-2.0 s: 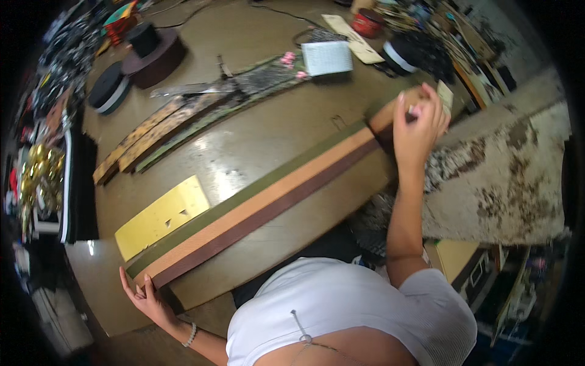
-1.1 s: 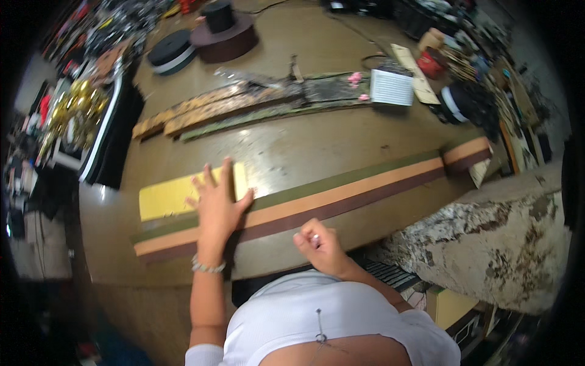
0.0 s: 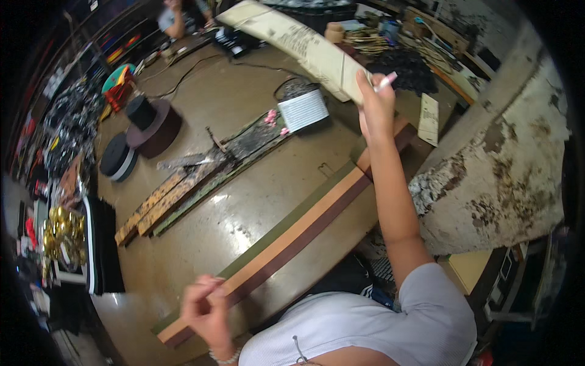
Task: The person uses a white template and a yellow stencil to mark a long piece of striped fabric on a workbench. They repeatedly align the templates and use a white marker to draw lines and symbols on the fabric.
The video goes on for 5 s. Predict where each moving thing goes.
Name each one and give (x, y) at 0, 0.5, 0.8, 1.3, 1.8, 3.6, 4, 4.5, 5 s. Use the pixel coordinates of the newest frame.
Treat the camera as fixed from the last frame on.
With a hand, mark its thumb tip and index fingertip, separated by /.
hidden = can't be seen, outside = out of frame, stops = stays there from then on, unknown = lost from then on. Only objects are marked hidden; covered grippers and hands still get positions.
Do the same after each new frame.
green, tan and brown striped fabric strip: (297, 229) (297, 229) (297, 229) (297, 229) (297, 229) (347, 164) (200, 278) (189, 284) (289, 211)
white and yellow template labeled MENS SLIDES 7-8: (429, 120) (428, 101) (434, 109) (456, 2) (242, 266) (277, 230) (277, 230) (257, 239) (241, 249)
left hand: (219, 289)/(212, 286) (263, 282)/(247, 261) (265, 282)/(249, 261) (252, 281)/(236, 260) (248, 292)/(226, 272) (212, 280)/(189, 270) (196, 283)/(187, 277) (210, 279)/(167, 275) (196, 286)/(176, 278)
right hand: (355, 72)/(366, 78) (412, 93)/(421, 86) (419, 105)/(434, 101) (411, 19)/(438, 29) (283, 271)/(280, 247) (316, 224)/(311, 199) (318, 219)/(318, 194) (302, 229)/(306, 203) (285, 239)/(264, 209)

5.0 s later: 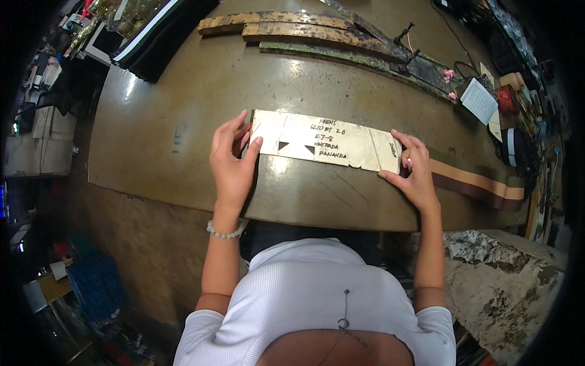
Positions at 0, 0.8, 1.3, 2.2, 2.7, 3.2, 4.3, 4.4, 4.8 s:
green, tan and brown striped fabric strip: (448, 171) (430, 172) stops
left hand: (261, 138)/(245, 113) (297, 184)/(296, 151) (321, 207)/(323, 162) (330, 204)/(321, 157) (320, 206)/(325, 161) (316, 206)/(320, 162) (352, 172)/(370, 155) stops
right hand: (381, 175)/(396, 135) (380, 178)/(395, 155) (353, 165)/(349, 164) (284, 151)/(290, 149) (357, 178)/(360, 172) (364, 178)/(367, 175) (400, 148)/(403, 143) (398, 146)/(401, 143) (394, 181)/(397, 177)

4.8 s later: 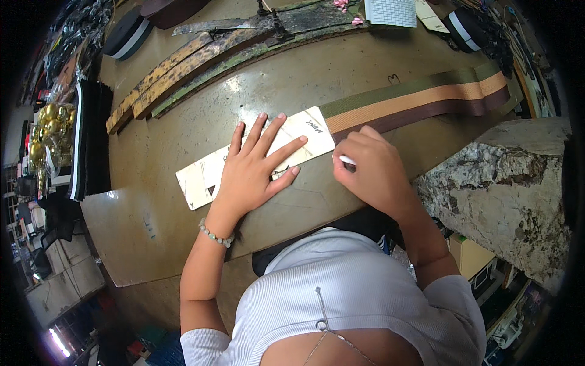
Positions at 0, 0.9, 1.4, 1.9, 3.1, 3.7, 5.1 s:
green, tan and brown striped fabric strip: (361, 115) (361, 115) (361, 115) (296, 154) (217, 195) stops
white and yellow template labeled MENS SLIDES 7-8: (256, 156) (248, 161) (397, 90) (271, 83) (300, 156) (305, 153) (299, 156)
left hand: (295, 169)/(303, 139) (288, 165)/(293, 117) (355, 159)/(254, 33) (268, 165)/(248, 156) (250, 206)/(241, 178) (250, 208)/(241, 178) (269, 188)/(279, 158)
right hand: (338, 154)/(339, 149) (364, 123)/(374, 140) (313, 161)/(309, 105) (322, 142)/(362, 107) (378, 151)/(373, 105) (384, 147)/(378, 100) (306, 189)/(301, 181)

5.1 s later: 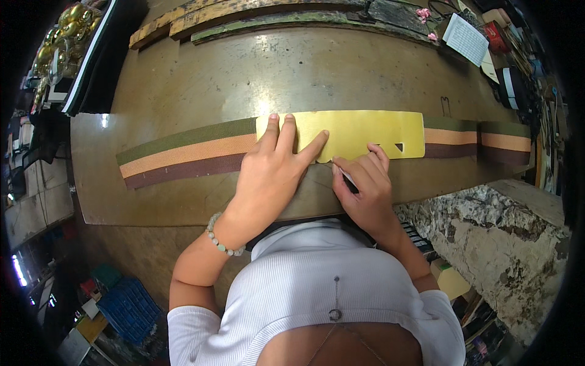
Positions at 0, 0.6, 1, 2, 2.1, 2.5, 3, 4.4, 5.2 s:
green, tan and brown striped fabric strip: (242, 145) (242, 145) (242, 145) (242, 145) (242, 145) (242, 145) (242, 145) (260, 145) (197, 161)
white and yellow template labeled MENS SLIDES 7-8: (342, 135) (342, 134) (343, 135) (344, 136) (344, 136) (344, 136) (498, 210) (370, 120) (292, 144)
left hand: (298, 159)/(320, 131) (306, 159)/(317, 134) (337, 148)/(348, 127) (353, 143)/(380, 120) (352, 142)/(380, 119) (370, 156)/(383, 123) (483, 238)/(510, 193) (184, 150)/(189, 139) (221, 181)/(218, 149)
right hand: (335, 172)/(334, 162) (354, 168)/(354, 159) (371, 160)/(373, 151) (424, 129)/(426, 122) (421, 123)/(424, 116) (441, 174)/(442, 168) (473, 192)/(464, 166) (375, 149)/(392, 121) (394, 163)/(422, 141)

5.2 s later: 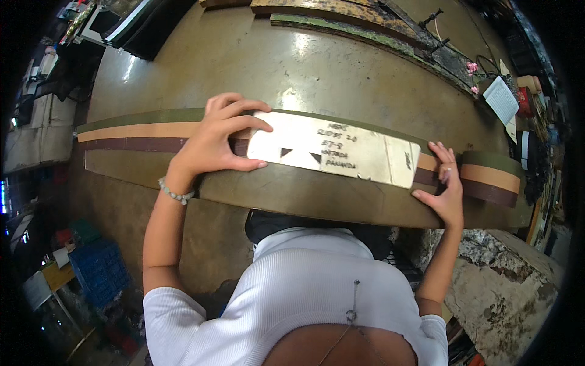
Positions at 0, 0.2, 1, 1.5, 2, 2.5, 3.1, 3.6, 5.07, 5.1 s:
green, tan and brown striped fabric strip: (239, 137) (257, 140) (251, 134) stops
white and yellow template labeled MENS SLIDES 7-8: (336, 148) (351, 148) (345, 145) (344, 145) (344, 146) (345, 146) (344, 147) (342, 148) (351, 147) (351, 147)
left hand: (258, 164)/(266, 132) (277, 163)/(285, 134) (271, 163)/(281, 136) (273, 163)/(282, 135) (340, 214)/(352, 167) (338, 214)/(341, 168) (335, 214)/(344, 164) (333, 213)/(345, 168) (381, 177)/(404, 155) (380, 177)/(405, 154)
right hand: (415, 190)/(444, 177) (459, 174)/(473, 174) (399, 182)/(428, 166) (397, 180)/(421, 163) (431, 148)/(425, 148) (339, 171)/(338, 162) (338, 151)/(338, 145) (363, 191)/(367, 181) (423, 197)/(425, 191) (434, 200)/(438, 191)

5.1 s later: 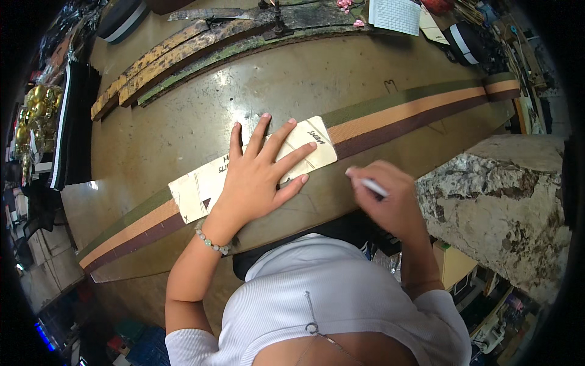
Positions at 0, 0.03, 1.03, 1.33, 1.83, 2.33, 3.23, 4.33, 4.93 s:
green, tan and brown striped fabric strip: (347, 129) (347, 129) (347, 129) (315, 169) (235, 170) (200, 186) stops
white and yellow template labeled MENS SLIDES 7-8: (254, 168) (254, 169) (385, 128) (311, 87) (316, 139) (274, 149) (280, 149) (282, 148) (287, 147)
left hand: (301, 177)/(311, 143) (300, 177)/(311, 141) (314, 156)/(290, 120) (311, 152)/(290, 153) (186, 176)/(171, 182) (231, 198)/(220, 170) (233, 192)/(224, 173) (256, 182)/(253, 151) (287, 159)/(297, 129)
right hand: (358, 169)/(357, 162) (370, 167)/(370, 155) (347, 135)/(371, 87) (335, 142)/(347, 107) (316, 177)/(317, 144) (326, 159)/(329, 115) (347, 132)/(355, 113) (288, 187)/(281, 177) (317, 159)/(315, 150)

